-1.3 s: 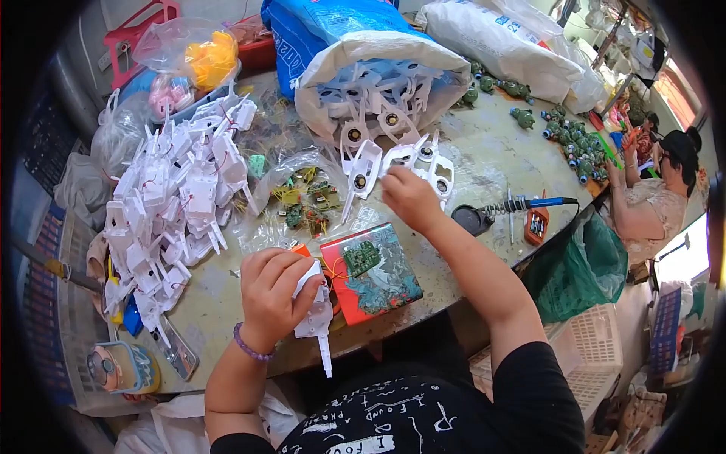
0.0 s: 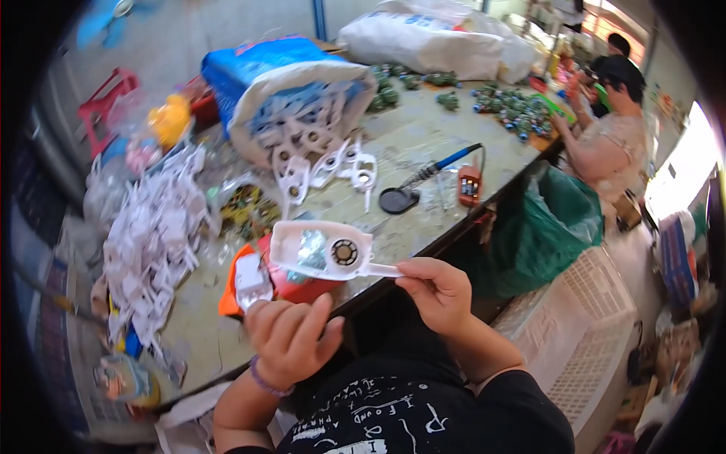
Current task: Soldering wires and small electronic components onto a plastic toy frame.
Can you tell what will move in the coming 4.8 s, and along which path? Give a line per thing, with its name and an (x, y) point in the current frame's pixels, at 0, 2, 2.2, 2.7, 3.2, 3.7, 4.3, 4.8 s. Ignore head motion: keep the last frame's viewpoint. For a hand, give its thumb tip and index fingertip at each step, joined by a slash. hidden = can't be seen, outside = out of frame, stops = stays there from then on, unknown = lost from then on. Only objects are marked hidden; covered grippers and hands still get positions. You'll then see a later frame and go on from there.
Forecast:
white toy frame with speaker: (324, 251) (435, 275) (436, 277) (447, 238) (463, 233) (464, 224) (442, 223) (404, 256)
right hand: (397, 283)/(397, 269) (506, 289)/(508, 274) (508, 291)/(510, 277) (508, 275)/(512, 266) (512, 268)/(518, 261) (515, 257)/(517, 248) (520, 247)/(513, 242) (485, 256)/(477, 256)

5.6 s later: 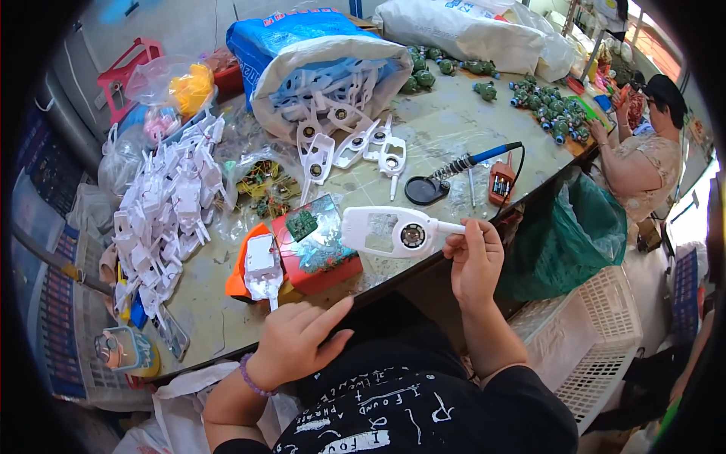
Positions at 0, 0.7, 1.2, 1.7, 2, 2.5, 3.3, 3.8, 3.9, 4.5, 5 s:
white toy frame with speaker: (391, 233) (335, 156) (341, 182) stops
blue-handled soldering iron: (475, 160) (475, 160) (475, 160) (475, 160) (475, 160) (475, 160) (475, 160) (475, 160) (475, 160) (487, 164) (557, 191)
white toy back casing with antenna: (262, 268) (263, 258) (267, 269) (270, 283) (268, 291) (258, 244) stops
left hand: (341, 330)/(345, 299) (270, 276)/(266, 261) (282, 256)/(279, 249) (291, 256)/(287, 251) (293, 252)/(288, 246) (294, 257)/(290, 250) stops
right hand: (477, 223)/(466, 220) (367, 188)/(366, 175) (329, 234)/(319, 208) (318, 242)/(306, 218) (319, 242)/(306, 217) (319, 242)/(306, 218) (378, 238)/(373, 218) (383, 244)/(377, 228) (383, 244)/(377, 228) (493, 172)/(495, 167) (577, 198)/(579, 189)

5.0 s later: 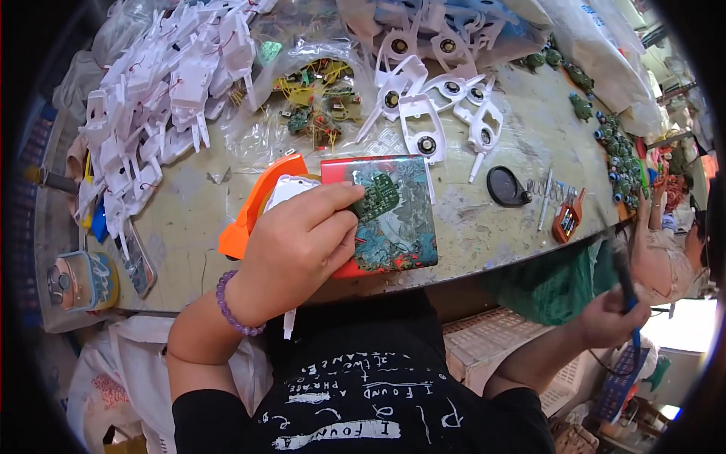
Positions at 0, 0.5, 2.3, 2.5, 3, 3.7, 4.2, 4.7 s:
blue-handled soldering iron: (625, 284) (438, 314) (424, 310) (427, 311) (424, 310) (449, 314) (459, 316) (476, 312)
left hand: (343, 227)/(346, 222) (343, 230)/(346, 222) (346, 231)/(345, 218) (346, 231)/(346, 219) (345, 232)/(345, 220) (341, 228)/(345, 221) (338, 236)/(348, 226) (334, 245)/(339, 235)
right hand: (633, 301)/(637, 292) (434, 367)/(453, 342) (418, 362)/(434, 340) (421, 363)/(437, 341) (422, 361)/(434, 339) (436, 361)/(451, 336) (445, 360)/(463, 335) (465, 349)/(482, 333)

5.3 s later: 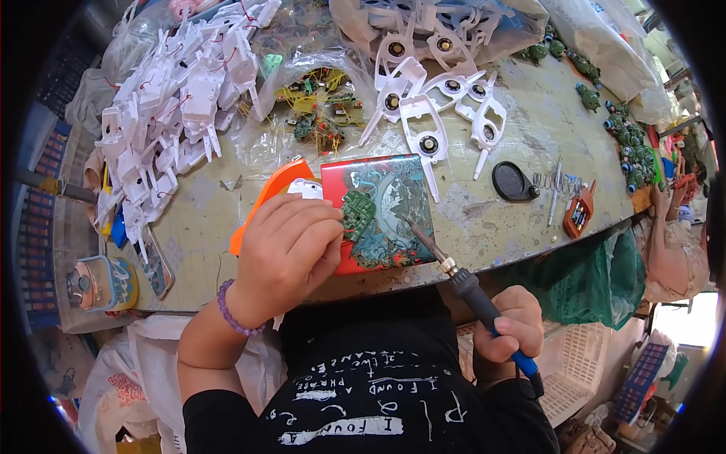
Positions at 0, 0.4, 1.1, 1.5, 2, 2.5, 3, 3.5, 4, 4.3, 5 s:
small green circuit board with wires: (356, 213) (354, 227) (356, 233) (356, 232) (357, 231) (357, 231) (356, 231) (360, 230) (353, 227) (356, 227) (350, 228)
blue-handled soldering iron: (480, 303) (475, 305) (466, 309) (445, 324) (436, 321) (432, 325) (432, 334) (447, 326) (634, 231) (640, 211) (591, 187)
left hand: (328, 231)/(336, 226) (327, 237)/(335, 229) (333, 261)/(330, 257) (334, 262)/(331, 256) (337, 258)/(331, 255) (338, 261)/(331, 258) (333, 261)/(333, 257) (337, 258)/(337, 252) (336, 256)/(332, 249) (344, 256)/(338, 237) (344, 248)/(338, 207)
right hand: (499, 355)/(499, 323) (499, 354)/(499, 322) (504, 351)/(500, 322) (483, 368)/(480, 336) (452, 353)/(462, 336) (450, 352)/(457, 336) (438, 371)/(446, 351) (453, 363)/(462, 345) (653, 229)/(643, 226) (657, 197)/(645, 199) (593, 167)/(582, 176)

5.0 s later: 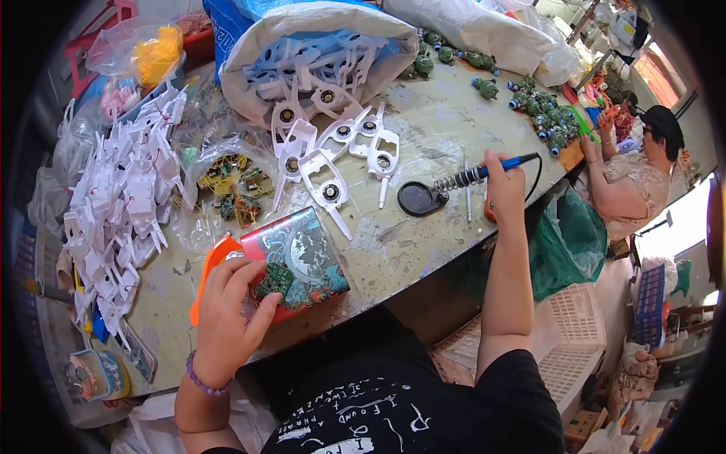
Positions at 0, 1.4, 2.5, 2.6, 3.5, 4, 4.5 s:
white toy frame with speaker: (324, 182) (324, 182) (324, 182) (324, 182) (318, 247) (289, 303) (289, 303)
small green circuit board with wires: (273, 281) (226, 269) (227, 289) hidden hidden hidden hidden
white toy back casing with antenna: (236, 263) (238, 297) (233, 291) (237, 295) (239, 297) (235, 292) (237, 290)
left hand: (274, 299)/(258, 267) (221, 290)/(216, 247) (220, 291)/(206, 258) (241, 292)/(236, 266) (227, 267)/(225, 260) (238, 278)/(237, 273) (248, 277)/(244, 274)
right hand: (493, 151)/(486, 164) (333, 204)/(338, 178) (266, 277)/(250, 276) (259, 280)/(243, 271) (328, 211)/(311, 202) (259, 268)/(251, 256) (264, 273)/(261, 265)

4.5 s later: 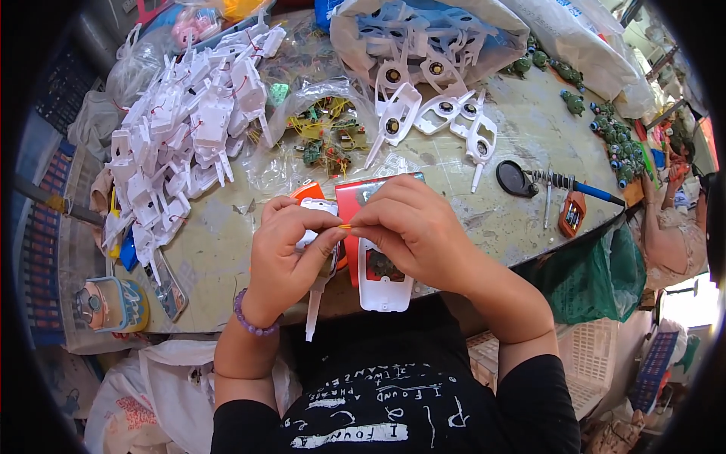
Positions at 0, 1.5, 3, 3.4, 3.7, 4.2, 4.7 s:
white toy frame with speaker: (385, 270) (383, 250) (391, 253) stops
blue-handled soldering iron: (577, 186) (577, 186) (577, 186) (576, 182) (577, 177) (595, 196) (622, 231)
white toy back casing with antenna: (319, 244) (313, 230) (312, 218) stops
left hand: (337, 233)/(334, 229) (354, 255)/(355, 240) (365, 246)/(367, 238) (363, 243)/(360, 241) (385, 245)/(376, 240) (392, 218)/(382, 214) (386, 231)/(372, 227)
right hand: (361, 232)/(362, 223) (386, 253)/(388, 243) (481, 229)/(486, 210) (579, 185)/(578, 186) (586, 168)/(575, 183) unknown

